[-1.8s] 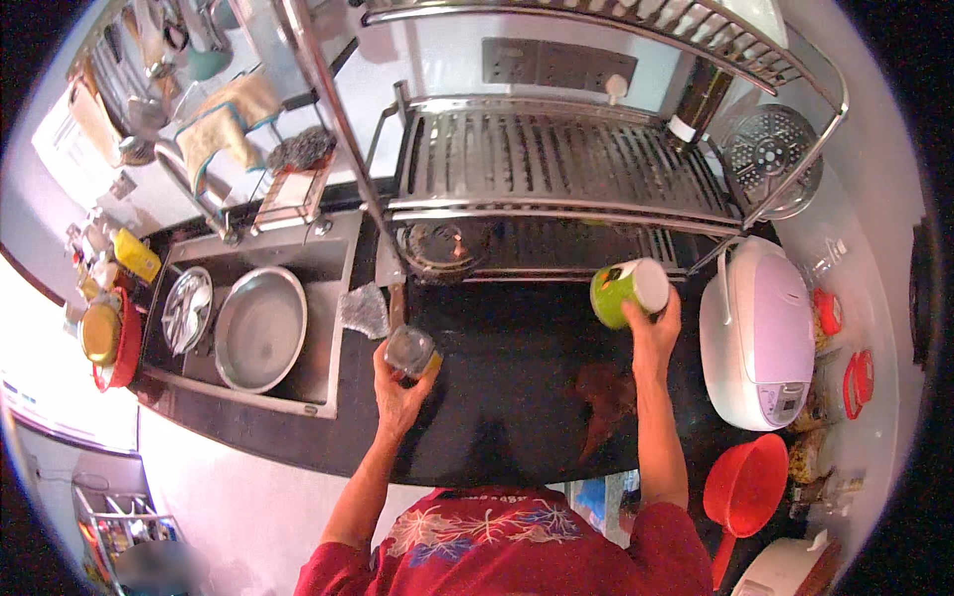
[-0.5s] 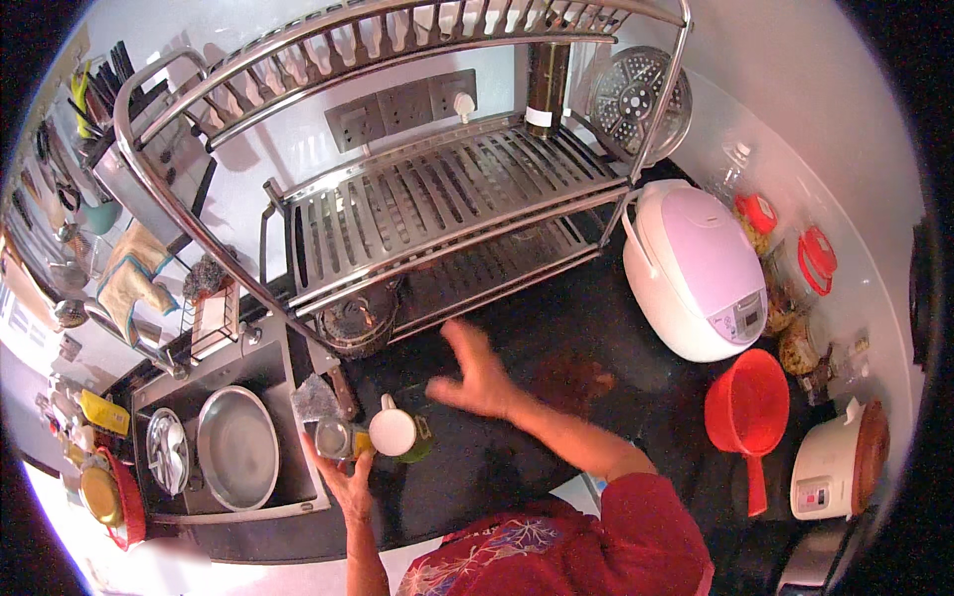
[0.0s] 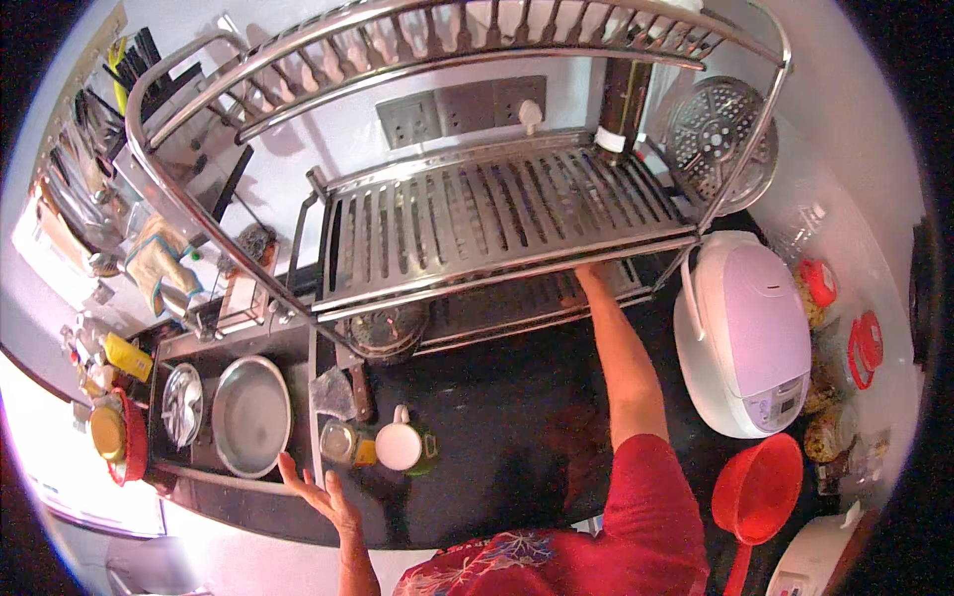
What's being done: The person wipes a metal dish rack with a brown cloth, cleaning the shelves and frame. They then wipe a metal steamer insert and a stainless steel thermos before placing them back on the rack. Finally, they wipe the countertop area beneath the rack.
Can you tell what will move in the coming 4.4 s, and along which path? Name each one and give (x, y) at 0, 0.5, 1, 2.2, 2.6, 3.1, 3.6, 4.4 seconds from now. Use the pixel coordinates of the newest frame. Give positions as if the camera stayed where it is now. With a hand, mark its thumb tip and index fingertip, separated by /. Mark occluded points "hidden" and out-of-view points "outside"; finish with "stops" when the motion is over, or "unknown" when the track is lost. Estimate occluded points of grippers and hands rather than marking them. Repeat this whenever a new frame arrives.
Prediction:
small clear drinking glass: hidden (509, 381) (467, 451) (462, 465) stops
small perforated metal steamer insert: (386, 326) (386, 326) (386, 326) (402, 336) (557, 376) (680, 450) (686, 458) (686, 458)
left hand: (328, 473)/(281, 456) (330, 462)/(281, 441) (361, 464)/(328, 449) (339, 415)/(327, 402) (359, 431)/(353, 424) (441, 459)/(442, 454) (415, 460)/(414, 454) (346, 464)/(340, 459)
right hand: (567, 256)/(579, 238) (492, 400)/(503, 361) (454, 469)/(466, 426) (439, 328)/(434, 329) (600, 384)/(589, 381) (694, 479)/(687, 475) (648, 505)/(651, 494) (429, 287)/(413, 273)

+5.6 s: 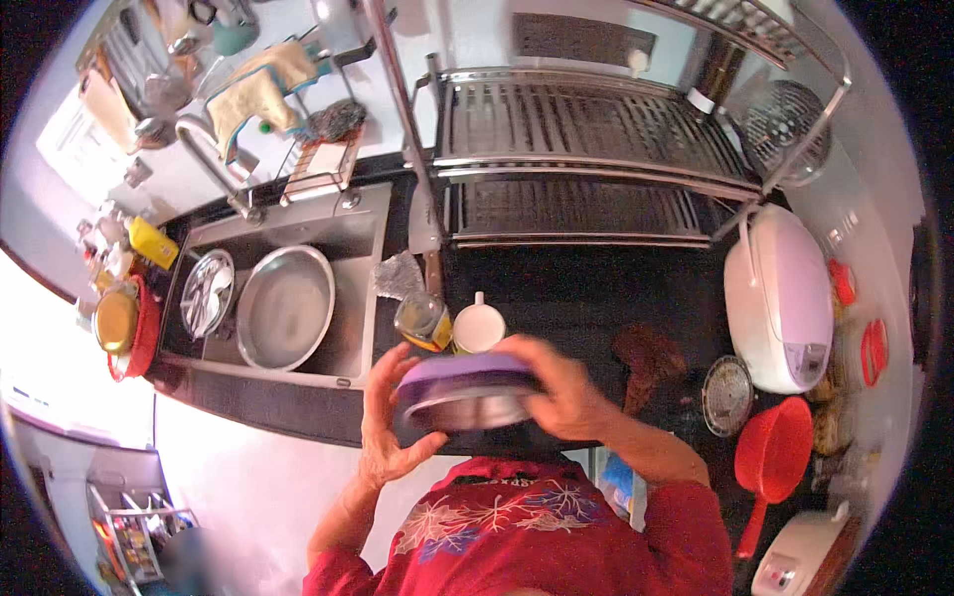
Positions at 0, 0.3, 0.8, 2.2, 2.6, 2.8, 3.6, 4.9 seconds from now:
steel bowl with purple outside: (467, 392) (407, 428) (412, 400) (423, 390) stops
brown cloth: (647, 359) (647, 359) (647, 359) (626, 228) (647, 210) (654, 205) hidden (667, 217)
left hand: (435, 418)/(394, 358) (378, 404)/(377, 386) (382, 383)/(382, 374) (510, 251)/(542, 223) (509, 247)/(544, 226) (503, 247)/(541, 227) (514, 250)/(557, 231) (515, 263)/(547, 229)
right hand: (536, 391)/(509, 341) (442, 421)/(445, 376) (517, 370)/(537, 323) (580, 207)/(579, 199) (652, 173)/(672, 165) (600, 156)/(620, 134) (629, 178)/(646, 164) (653, 208)/(652, 203)

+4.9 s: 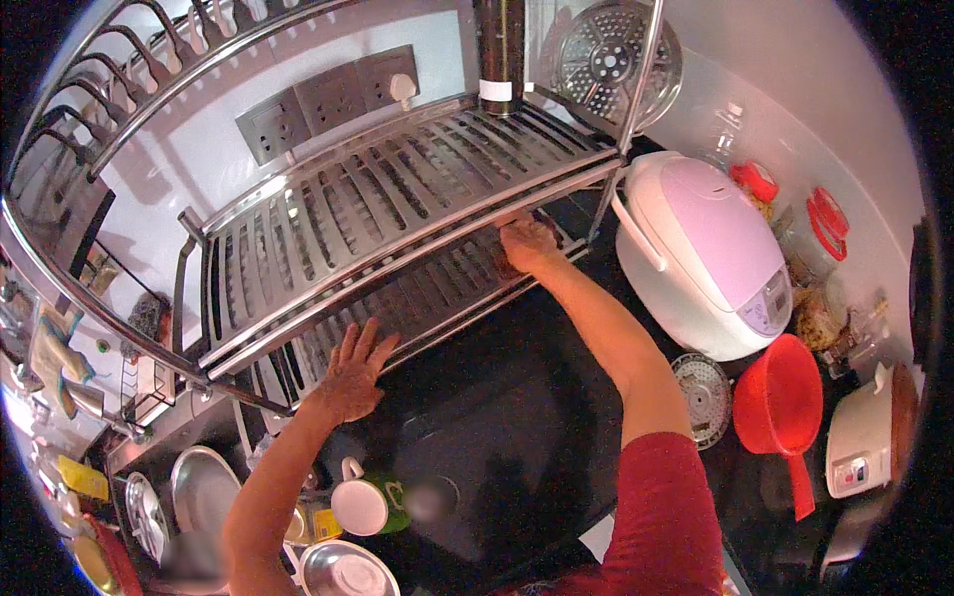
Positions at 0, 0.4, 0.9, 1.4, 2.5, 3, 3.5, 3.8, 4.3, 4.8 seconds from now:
brown cloth: (522, 246) (537, 233) (468, 283) (479, 285) (390, 314) (391, 312) (385, 312) (381, 312) (410, 296) (372, 325)
left hand: (378, 393)/(392, 339) (377, 398)/(391, 340) (377, 397)/(389, 340) (373, 390)/(393, 339) (360, 396)/(377, 343) (318, 408)/(323, 389) stops
right hand: (503, 242)/(502, 235) (545, 241)/(549, 232) (456, 322)/(454, 317) (464, 261)/(465, 250) (417, 338)/(400, 332) (360, 313)/(354, 302) (323, 288)/(321, 278) (333, 332)/(332, 323) (423, 304)/(409, 294) (362, 357)/(369, 345)

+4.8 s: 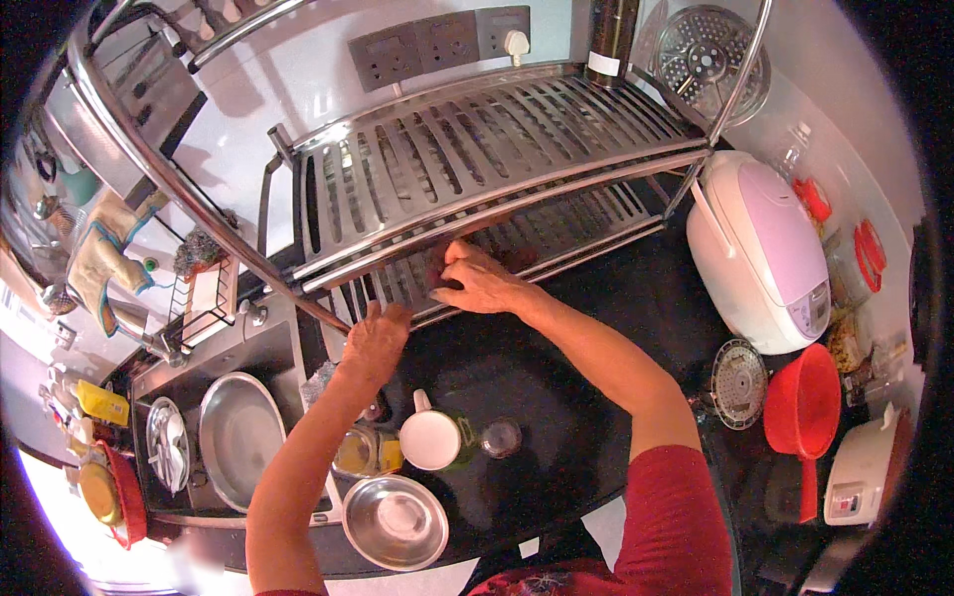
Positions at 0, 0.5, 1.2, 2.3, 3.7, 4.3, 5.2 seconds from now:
brown cloth: (455, 264) (539, 232) (420, 283) (452, 265) (596, 231) (467, 296) (570, 249)
left hand: (390, 332)/(397, 321) (385, 337)/(396, 322) (386, 337)/(397, 317) (382, 344)/(405, 309) (392, 337)/(402, 308) (407, 308)/(389, 293) (403, 359)/(385, 329)
right hand: (441, 293)/(448, 283) (517, 207)/(521, 196) (426, 297)/(417, 291) (477, 276)/(474, 274) (604, 254)/(607, 239) (471, 313)/(467, 308) (586, 255)/(586, 243)

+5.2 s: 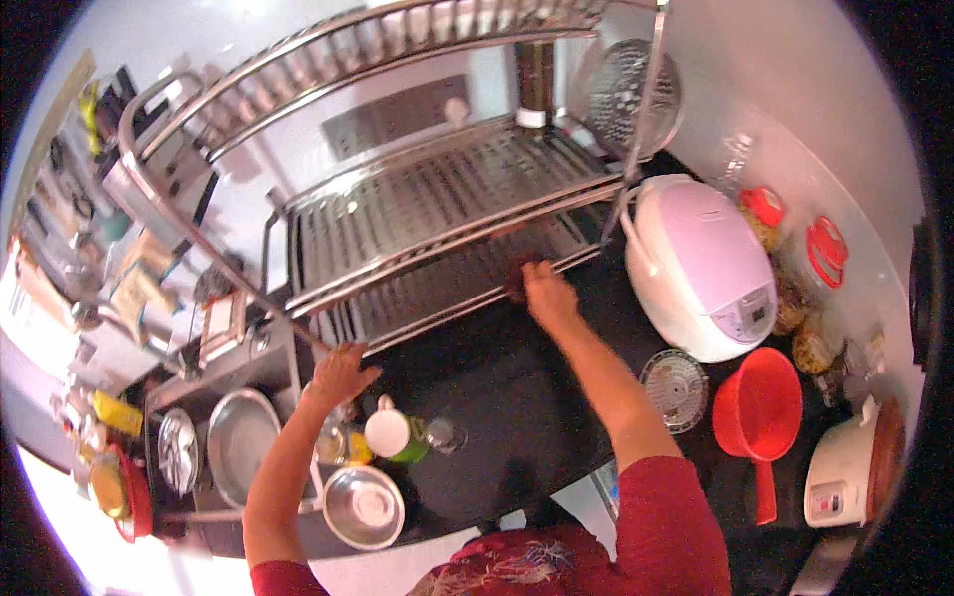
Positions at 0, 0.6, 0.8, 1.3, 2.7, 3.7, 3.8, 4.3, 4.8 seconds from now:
brown cloth: (523, 279) (353, 339) (366, 343) (297, 307) (484, 229) (250, 249) (262, 270) (219, 203) (309, 296)
left hand: (380, 370)/(367, 346) (330, 334)/(324, 326) (330, 337)/(324, 332) (288, 303)/(276, 282) (317, 295)/(275, 280) (332, 299)/(285, 279) (333, 301)/(279, 281) (328, 328)/(293, 290) (281, 315)/(276, 297)
right hand: (537, 283)/(538, 273) (365, 354)/(359, 343) (393, 350)/(380, 338) (323, 318)/(299, 303) (491, 244)/(485, 224) (239, 264)/(247, 250) (255, 285)/(265, 270) (204, 224)/(218, 204) (322, 298)/(319, 278)

